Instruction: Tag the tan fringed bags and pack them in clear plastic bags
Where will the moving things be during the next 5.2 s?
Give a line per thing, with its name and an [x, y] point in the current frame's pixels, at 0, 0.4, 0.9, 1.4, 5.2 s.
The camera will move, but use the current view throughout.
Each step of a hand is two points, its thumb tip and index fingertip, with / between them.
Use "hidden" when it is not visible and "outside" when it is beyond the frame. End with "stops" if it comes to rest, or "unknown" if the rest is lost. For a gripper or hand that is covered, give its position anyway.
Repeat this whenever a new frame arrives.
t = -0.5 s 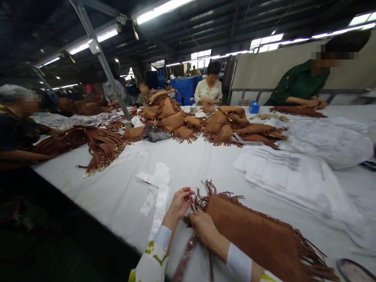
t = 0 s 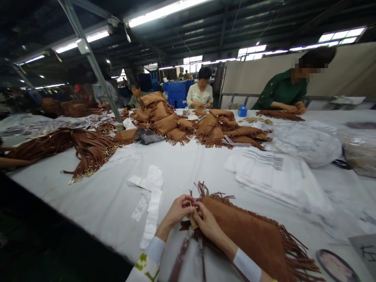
tan fringed bag: [242, 232] [243, 237] [236, 238] [238, 240] [280, 263]
brown paper hang tag: [193, 222] [193, 218] [162, 220] [168, 223] hidden
left hand: [195, 209]/[193, 201] [189, 208]/[192, 196] [154, 209]/[158, 203] [196, 238]/[193, 239] unknown
right hand: [193, 213]/[191, 207] [198, 205]/[198, 209] [298, 268]/[295, 262] outside outside

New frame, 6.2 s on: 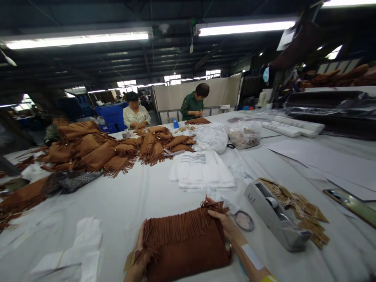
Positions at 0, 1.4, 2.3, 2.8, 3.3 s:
tan fringed bag: [185, 244] [185, 241] [186, 239] stops
brown paper hang tag: [130, 261] hidden [164, 247] stops
left hand: [154, 241]/[149, 222] [180, 246]/[183, 229] outside outside outside
right hand: [210, 210]/[206, 200] [200, 238]/[189, 234] [213, 247]/[212, 232] [186, 262]/[177, 257] [179, 255]/[175, 256]

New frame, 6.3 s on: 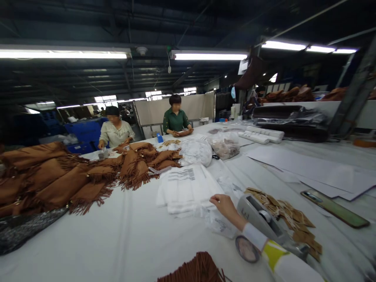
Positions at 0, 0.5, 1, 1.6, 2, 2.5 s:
clear plastic packing bag: [188, 186] [189, 184] [189, 186] [174, 189] [159, 218] [154, 240]
right hand: [211, 199]/[210, 201] [190, 192]/[194, 192] [185, 169]/[186, 171] [191, 173]/[190, 175] [185, 189]/[188, 189] [187, 227]/[191, 224]

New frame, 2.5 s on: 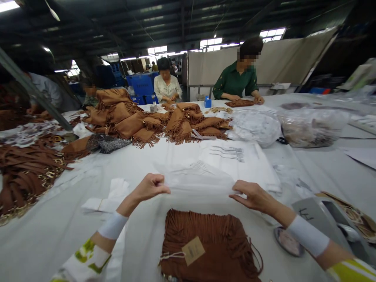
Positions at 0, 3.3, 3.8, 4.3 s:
brown paper hang tag: [193, 251] hidden hidden [185, 247]
clear plastic packing bag: [200, 192] hidden hidden [205, 254]

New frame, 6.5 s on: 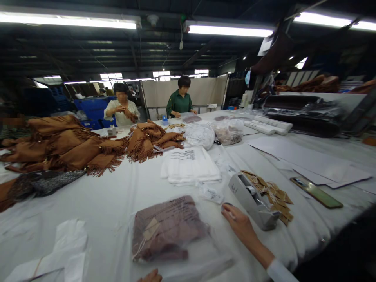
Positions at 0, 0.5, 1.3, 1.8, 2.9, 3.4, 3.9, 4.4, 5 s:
clear plastic packing bag: [174, 242] [175, 241] [166, 236] [171, 241] [174, 241] [177, 242] [175, 239] [177, 239] [175, 242]
small white desiccant packet: [211, 195] [219, 202] hidden hidden [165, 219] stops
right hand: [221, 212]/[220, 206] [224, 187]/[220, 192] unknown

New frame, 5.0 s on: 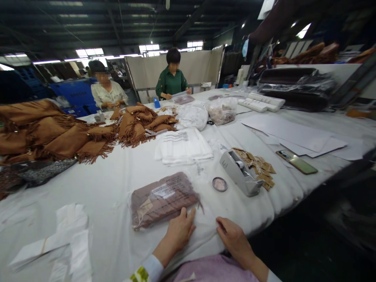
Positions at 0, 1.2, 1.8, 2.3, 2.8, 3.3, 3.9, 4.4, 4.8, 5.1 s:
clear plastic packing bag: [172, 213] [172, 217] [171, 223] [170, 216] [169, 221] [167, 219] [170, 219] stops
piece of clear tape: hidden hidden hidden hidden hidden hidden hidden [256, 178] [265, 191] [263, 201]
left hand: [191, 225]/[194, 209] [131, 258]/[141, 240] [123, 276]/[142, 264] [133, 244]/[135, 253] [129, 240]/[134, 244] [154, 242]/[158, 231] [186, 240]/[190, 224] [183, 238]/[189, 224] [184, 237]/[190, 224] [186, 239]/[190, 222]
right hand: [219, 223]/[214, 222] [227, 222]/[221, 207] [214, 232]/[204, 233] [204, 203]/[204, 210] [203, 204]/[206, 214] [205, 208]/[202, 211] [251, 183]/[250, 181] [259, 175]/[257, 178] [266, 189]/[264, 195] [260, 197]/[259, 203]

